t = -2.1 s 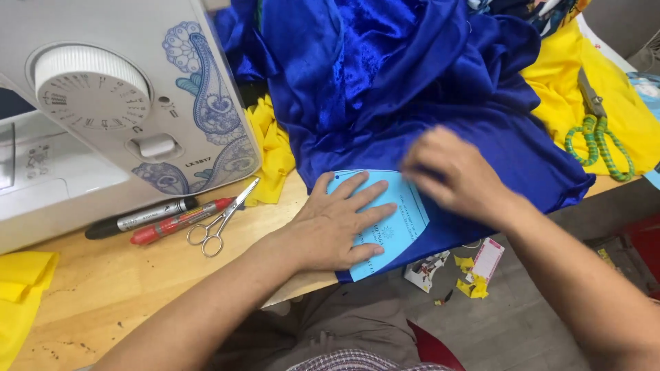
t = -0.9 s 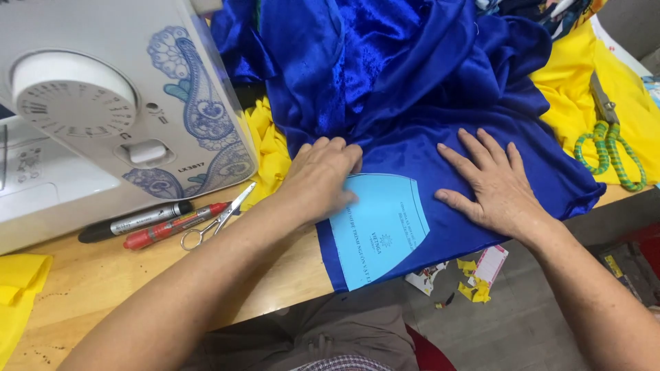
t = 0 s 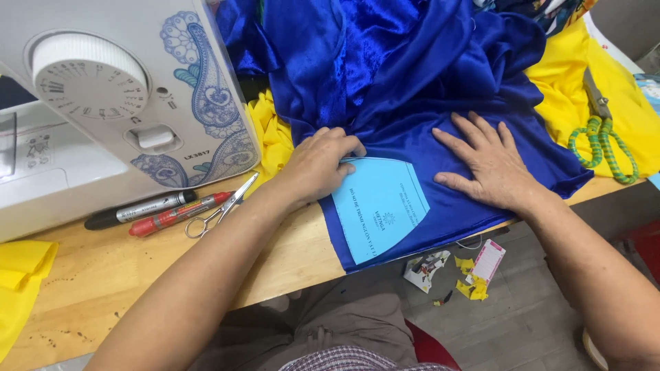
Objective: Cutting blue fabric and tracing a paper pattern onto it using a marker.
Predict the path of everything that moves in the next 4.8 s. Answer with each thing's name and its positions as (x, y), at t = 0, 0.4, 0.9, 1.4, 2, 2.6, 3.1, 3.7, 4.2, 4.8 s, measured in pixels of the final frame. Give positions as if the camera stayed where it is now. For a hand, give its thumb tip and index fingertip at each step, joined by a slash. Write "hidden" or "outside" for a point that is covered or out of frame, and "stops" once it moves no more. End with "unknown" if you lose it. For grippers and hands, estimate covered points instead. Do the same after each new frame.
light blue paper pattern: (377, 204) (373, 204) (375, 201) (375, 200) (381, 197) (381, 198) (381, 193) (375, 182) stops
blue satin fabric: (415, 93) (414, 94) (412, 94) (411, 94) (415, 89) (413, 83) (404, 70) (400, 60) (395, 64) (395, 64)
red marker: (179, 213) (179, 213) (179, 213) (179, 213) (179, 213) (179, 213) (179, 213) (179, 213) (179, 213) (405, 121)
left hand: (348, 168)/(359, 156) (351, 165)/(365, 156) (349, 156)/(365, 155) (347, 155)/(363, 147) (354, 163)/(367, 155) (382, 228)/(384, 191) (388, 225)/(391, 184) (390, 223)/(389, 188) (385, 246)/(385, 219) (392, 226)/(391, 184)
right hand: (435, 178)/(436, 131) (396, 271)/(367, 249) (395, 289)/(363, 263) (395, 290)/(365, 261) (396, 290)/(365, 261) (406, 153)/(391, 144) (365, 152)/(343, 140) (313, 121)/(311, 123) (196, 209)/(184, 205) (353, 129)/(356, 117)

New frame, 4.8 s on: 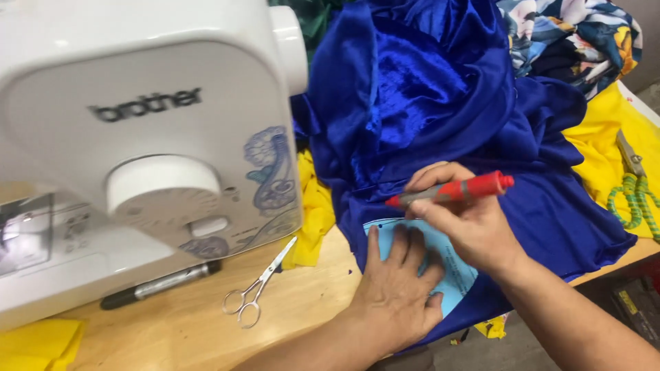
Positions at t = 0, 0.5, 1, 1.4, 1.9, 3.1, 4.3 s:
blue satin fabric: (454, 139) (454, 139) (454, 139) (454, 139) (454, 139) (454, 139) (473, 142)
red marker: (452, 192) (413, 196) (412, 206) (418, 202) (425, 204) (457, 192) (341, 150)
small crumpled yellow fabric scrap: (312, 211) (312, 211) (312, 211) (312, 211) (312, 211) (312, 211) (303, 183)
left hand: (440, 303)/(436, 256) (438, 300)/(436, 249) (434, 298)/(433, 247) (435, 299)/(434, 248) (436, 300)/(434, 248) (439, 302)/(435, 248) (343, 212)/(337, 188)
right hand: (408, 211)/(410, 197) (388, 208)/(394, 191) (383, 216)/(390, 201) (389, 210)/(396, 199) (392, 207)/(403, 200) (423, 197)/(437, 190) (327, 179)/(327, 152)

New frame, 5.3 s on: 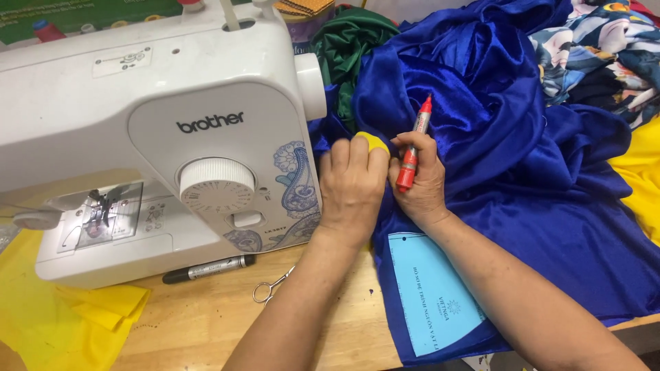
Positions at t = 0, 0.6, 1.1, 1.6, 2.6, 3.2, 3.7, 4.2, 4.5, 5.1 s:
blue satin fabric: (495, 160) (494, 163) (494, 156) (496, 156) (488, 159) (475, 165) stops
red marker: (415, 144) (417, 144) (416, 145) (414, 146) (400, 150) (399, 178) (415, 267) (409, 275) (395, 254) (336, 217)
red marker cap: hidden hidden hidden hidden hidden (323, 273) (334, 285) (347, 306) (333, 273) hidden
black marker: (209, 269) (209, 269) (209, 269) (209, 269) (209, 269) (209, 269) (209, 269) (209, 269) (209, 269) (227, 281)
small crumpled yellow fabric scrap: (371, 144) (356, 165) (356, 164) (357, 156) (344, 217) stops
left hand: (370, 157)/(372, 159) (385, 210)/(378, 190) (376, 170)/(374, 156) (392, 165)/(390, 147) (358, 225)/(358, 215) (312, 289)/(324, 270) (332, 297)/(336, 274) (349, 317)/(342, 310) (308, 305)/(302, 278) (214, 295)/(206, 295)
right hand: (396, 162)/(399, 139) (397, 158)/(400, 141) (399, 155)/(401, 141) (399, 155)/(398, 141) (384, 165)/(382, 149) (373, 189)/(359, 169) (393, 272)/(380, 269) (391, 266)/(379, 279) (366, 253)/(360, 257) (351, 208)/(331, 195)

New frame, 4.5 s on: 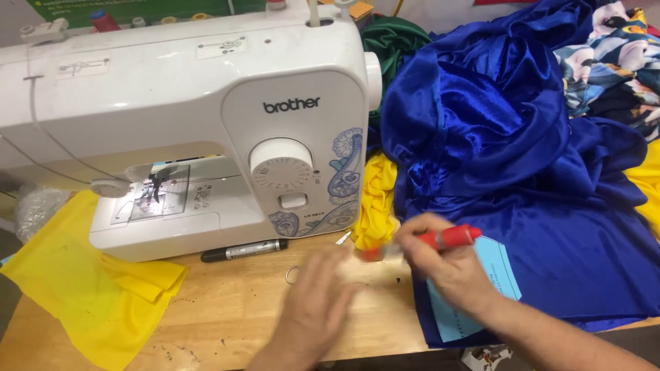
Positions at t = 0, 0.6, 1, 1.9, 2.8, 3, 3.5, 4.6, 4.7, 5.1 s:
red marker: (428, 241) (369, 206) (365, 195) stops
black marker: (244, 250) (260, 262) (386, 293) (521, 275) (506, 240) (509, 240) (501, 240) (524, 266) (522, 265) (531, 260)
black marker cap: (213, 256) hidden hidden (466, 276) (466, 226) (471, 223) (460, 227) (471, 287) (467, 285) (476, 281)
left hand: (348, 281)/(343, 256) (250, 273)/(243, 272) (362, 310)/(357, 292) (455, 267)/(452, 251) (412, 205)/(422, 211) (454, 271)/(459, 247) (460, 274)/(442, 220) (479, 298)/(461, 316) (480, 300)/(448, 294) (482, 287)/(458, 310)
right hand: (404, 236)/(398, 240) (387, 197)/(368, 184) (380, 302)/(370, 287) (536, 260)/(522, 265) (525, 234)/(511, 236) (527, 234)/(514, 234) (508, 236)/(506, 234) (520, 251)/(519, 266) (517, 244)/(521, 261) (526, 240)/(525, 256)

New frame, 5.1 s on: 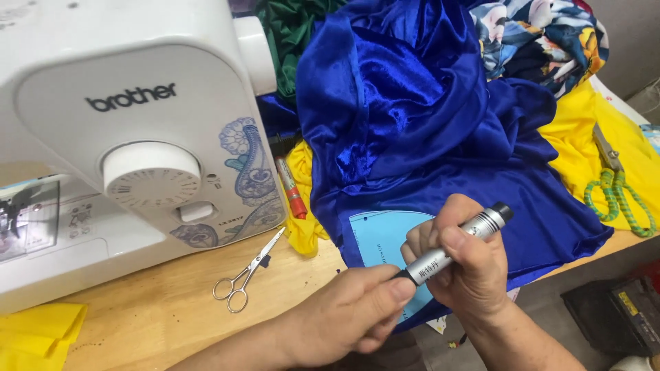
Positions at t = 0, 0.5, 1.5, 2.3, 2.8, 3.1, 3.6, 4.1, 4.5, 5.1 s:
black marker: (454, 247) (479, 235) (392, 162) (387, 146) (425, 192) (420, 195) (396, 196) (389, 206) (391, 201) (391, 196)
black marker cap: (402, 278) (380, 306) (287, 249) stops
left hand: (408, 285)/(387, 311) (384, 305)/(364, 302) (420, 278)/(407, 225) (417, 277)/(394, 233) (407, 278)/(395, 231) (407, 291)/(386, 234) (409, 288)/(380, 235) (408, 286)/(379, 233) (408, 285)/(380, 237) (403, 289)/(381, 246)
right hand: (445, 231)/(447, 246) (578, 162)/(545, 213) (420, 125)/(372, 158) (402, 124)/(377, 152) (415, 195)/(418, 187) (406, 199)/(417, 191) (377, 206)/(390, 195) (368, 215)/(381, 205) (371, 209)/(383, 198) (372, 204)/(384, 193)

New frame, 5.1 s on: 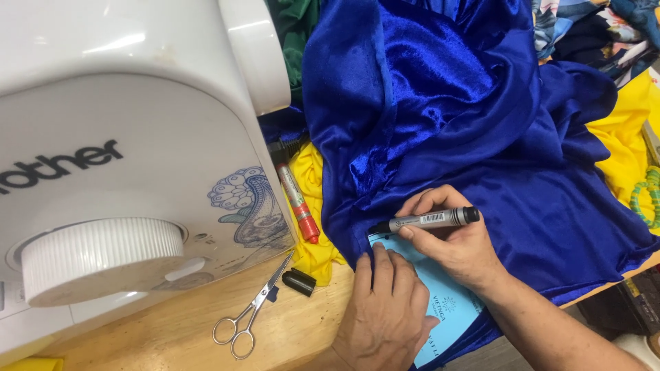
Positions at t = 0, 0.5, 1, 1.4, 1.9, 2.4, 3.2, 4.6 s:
black marker: (426, 221) (432, 219) (442, 218) (454, 218) (439, 221) (467, 219) (495, 223) (497, 220)
left hand: (434, 321)/(408, 272) (437, 322)/(410, 277) (436, 322)/(410, 276) (435, 323)/(410, 272) (433, 324)/(410, 268) (435, 323)/(415, 254) (435, 321)/(441, 255) (435, 322)/(442, 267)
right hand: (401, 230)/(417, 218) (406, 227)/(422, 216) (414, 225)/(433, 214) (426, 224)/(446, 213) (411, 228)/(427, 217) (438, 226)/(457, 216) (465, 229)/(485, 218) (470, 225)/(487, 216)

